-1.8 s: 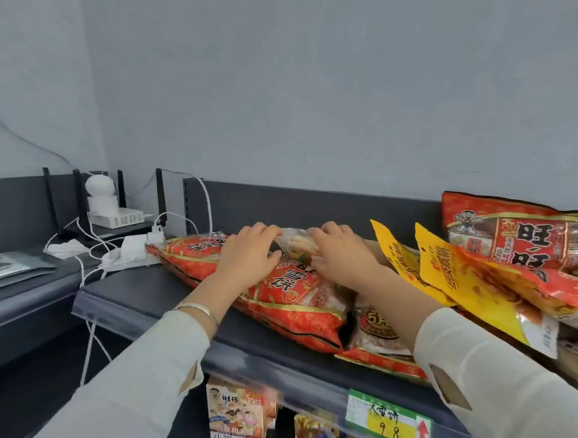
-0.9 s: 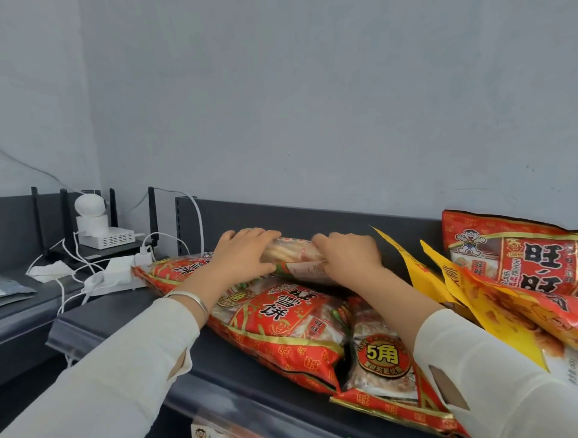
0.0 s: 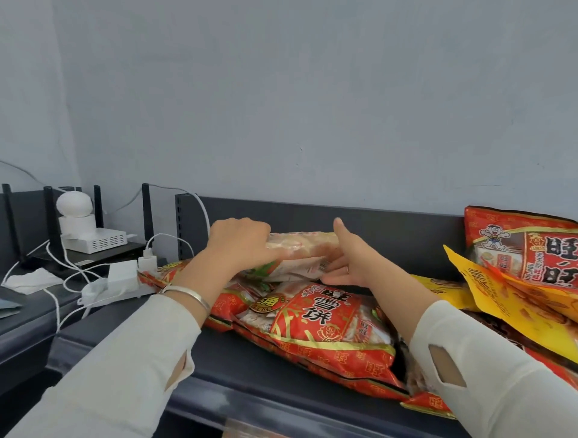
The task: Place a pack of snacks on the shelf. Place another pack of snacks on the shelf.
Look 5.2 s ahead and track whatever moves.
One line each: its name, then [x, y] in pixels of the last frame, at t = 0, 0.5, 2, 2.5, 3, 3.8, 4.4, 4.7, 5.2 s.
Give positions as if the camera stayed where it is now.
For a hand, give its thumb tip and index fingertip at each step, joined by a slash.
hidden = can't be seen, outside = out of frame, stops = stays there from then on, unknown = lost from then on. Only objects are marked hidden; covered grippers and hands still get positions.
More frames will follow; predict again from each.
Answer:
clear and gold rice cracker bag: [294, 256] [280, 252] outside outside outside outside stops
left hand: [291, 243]/[265, 239] [260, 232]/[261, 227] [526, 218]/[493, 188] outside outside outside outside outside outside
right hand: [332, 220]/[333, 248] [299, 230]/[316, 219] outside outside outside outside outside outside outside

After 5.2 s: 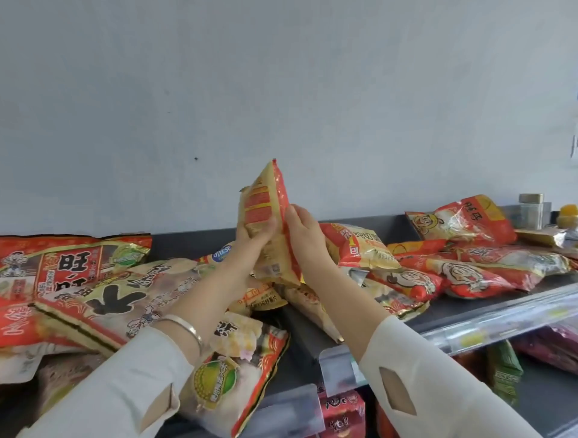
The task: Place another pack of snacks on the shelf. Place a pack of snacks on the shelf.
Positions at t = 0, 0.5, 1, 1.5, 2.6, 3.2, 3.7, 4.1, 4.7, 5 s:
yellow potato chip bag: [268, 224] [247, 232] [269, 232] [298, 229] [294, 238] [291, 252] [293, 247] stops
yellow walnut pouch: [312, 275] [303, 273] [332, 253] [351, 267] [351, 267] [351, 267] [351, 267] [391, 278] [382, 267] [385, 274]
left hand: [277, 214]/[255, 213] [251, 230]/[232, 234] [266, 229]/[255, 232] [275, 220]/[285, 232] [278, 253]/[266, 236] [280, 248]/[273, 249] [294, 251]/[288, 259] [360, 266]/[349, 262] [366, 262]/[344, 255] [369, 257]/[350, 251]
right hand: [287, 205]/[281, 209] [288, 261]/[293, 254] [341, 263]/[339, 263] [298, 221]/[304, 221] [294, 247]/[306, 239] [310, 249]/[313, 256] [325, 252]/[329, 253] [362, 260]/[353, 258] [388, 269]/[373, 253] [394, 245]/[388, 247]

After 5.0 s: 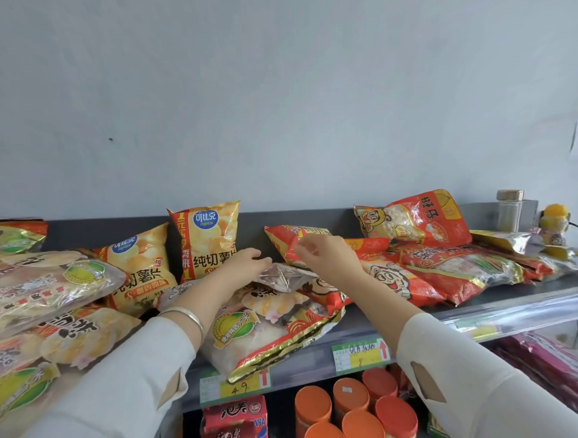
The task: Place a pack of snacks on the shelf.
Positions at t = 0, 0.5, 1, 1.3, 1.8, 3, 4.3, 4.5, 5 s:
yellow potato chip bag: [296, 244] [314, 248] [327, 213] [385, 210] [417, 232] [422, 233] stops
yellow walnut pouch: [284, 276] [287, 272] [287, 272] [287, 272] [287, 272] [273, 242] [300, 226] [305, 229] [294, 234]
red cartoon mini bun pouch: [325, 291] [325, 291] [325, 291] [325, 291] [325, 291] [325, 291] [356, 250] [353, 256] [338, 258]
left hand: [272, 255]/[261, 247] [295, 231]/[286, 245] [315, 225]/[302, 204] [377, 231]/[360, 196] [389, 236]/[384, 221] [259, 236]/[254, 234] [273, 219]/[278, 212] [278, 221]/[284, 213] [269, 236]/[274, 225]
right hand: [295, 243]/[295, 245] [325, 232]/[334, 240] [329, 210]/[340, 207] [384, 203]/[405, 190] [403, 220]/[392, 212] [291, 239]/[285, 229] [367, 221]/[358, 217] [360, 225]/[353, 218] [314, 233]/[310, 228]

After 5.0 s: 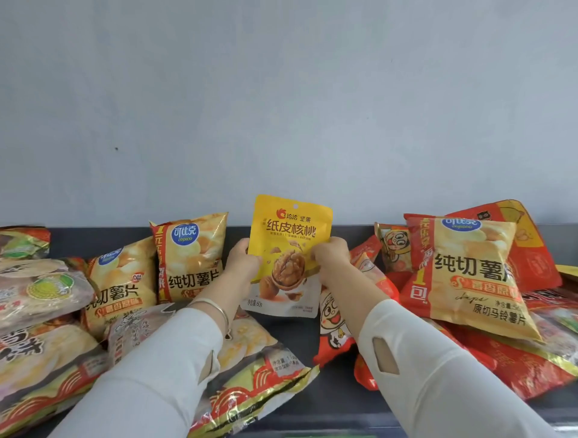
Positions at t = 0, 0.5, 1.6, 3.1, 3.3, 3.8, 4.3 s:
yellow potato chip bag: [119, 284] [119, 284] [119, 284] [108, 286] [114, 283] [62, 242] [120, 251]
yellow walnut pouch: [287, 256] [280, 255] [277, 249] stops
clear and gold rice cracker bag: [230, 361] [230, 361] [203, 353] [303, 338] stops
left hand: [258, 257]/[265, 244] [260, 263]/[247, 256] [164, 317]/[141, 304] [94, 276]/[106, 260] [92, 279]/[88, 285] [59, 255]/[53, 258] [108, 238]/[104, 223]
right hand: [318, 256]/[313, 249] [302, 260]/[311, 255] [211, 312]/[242, 292] [113, 274]/[131, 266] [112, 272]/[150, 253] [62, 240]/[110, 198] [124, 215]/[175, 183]

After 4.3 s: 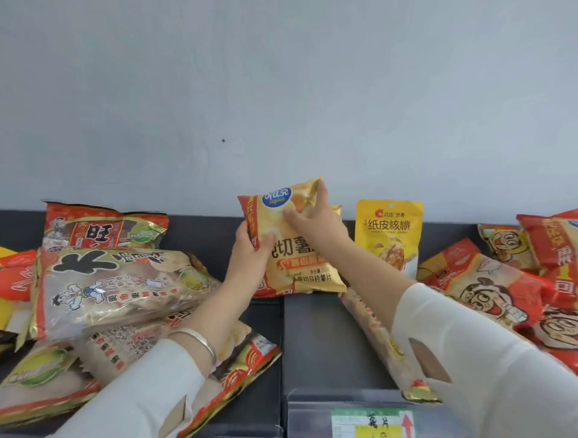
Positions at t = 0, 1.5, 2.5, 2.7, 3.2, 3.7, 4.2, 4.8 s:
yellow potato chip bag: [291, 239] [310, 269] stops
clear and gold rice cracker bag: [388, 343] [433, 339] [451, 289] [416, 243] [201, 251] [179, 283] [217, 293] [217, 293]
left hand: [272, 226]/[255, 212] [413, 315]/[401, 295] [437, 264]/[396, 218] [392, 219]/[358, 177] [155, 228]/[146, 193] [201, 313]/[215, 273] [248, 264]/[244, 269] [461, 255]/[452, 242]
right hand: [287, 205]/[321, 177] [436, 302]/[441, 299] [479, 262]/[476, 267] [453, 224]/[445, 239] [223, 227]/[247, 217] [222, 267]/[220, 272] [262, 259]/[251, 249] [501, 246]/[483, 232]

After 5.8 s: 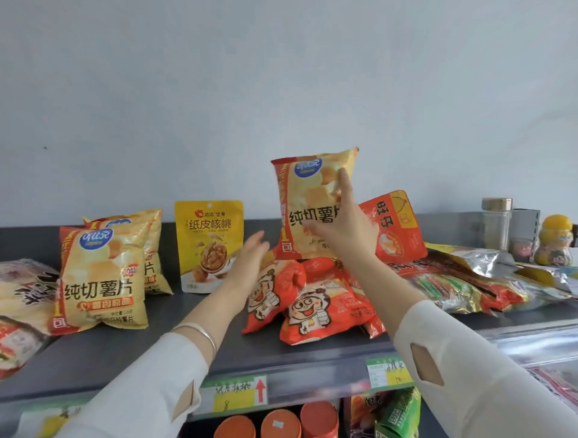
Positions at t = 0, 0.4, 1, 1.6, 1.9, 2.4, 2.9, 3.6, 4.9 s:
yellow potato chip bag: [314, 204] [221, 223] [96, 294] [82, 297] stops
red cartoon mini bun pouch: [271, 289] [271, 289] [271, 289] [271, 289] [262, 288] [279, 276] [275, 211] [285, 229] [292, 224]
left hand: [270, 243]/[265, 230] [184, 223]/[177, 214] [31, 275]/[48, 264] [163, 274]/[177, 264] [250, 272]/[249, 255] [266, 269]/[267, 275] [279, 233]/[256, 218] [282, 244]/[276, 244] [291, 286]/[287, 282]
right hand: [301, 218]/[345, 167] [222, 202]/[250, 190] [95, 254]/[130, 247] [202, 246]/[210, 238] [270, 261]/[281, 249] [295, 253]/[286, 234] [302, 223]/[299, 219] [300, 229]/[301, 236] [320, 275]/[325, 280]

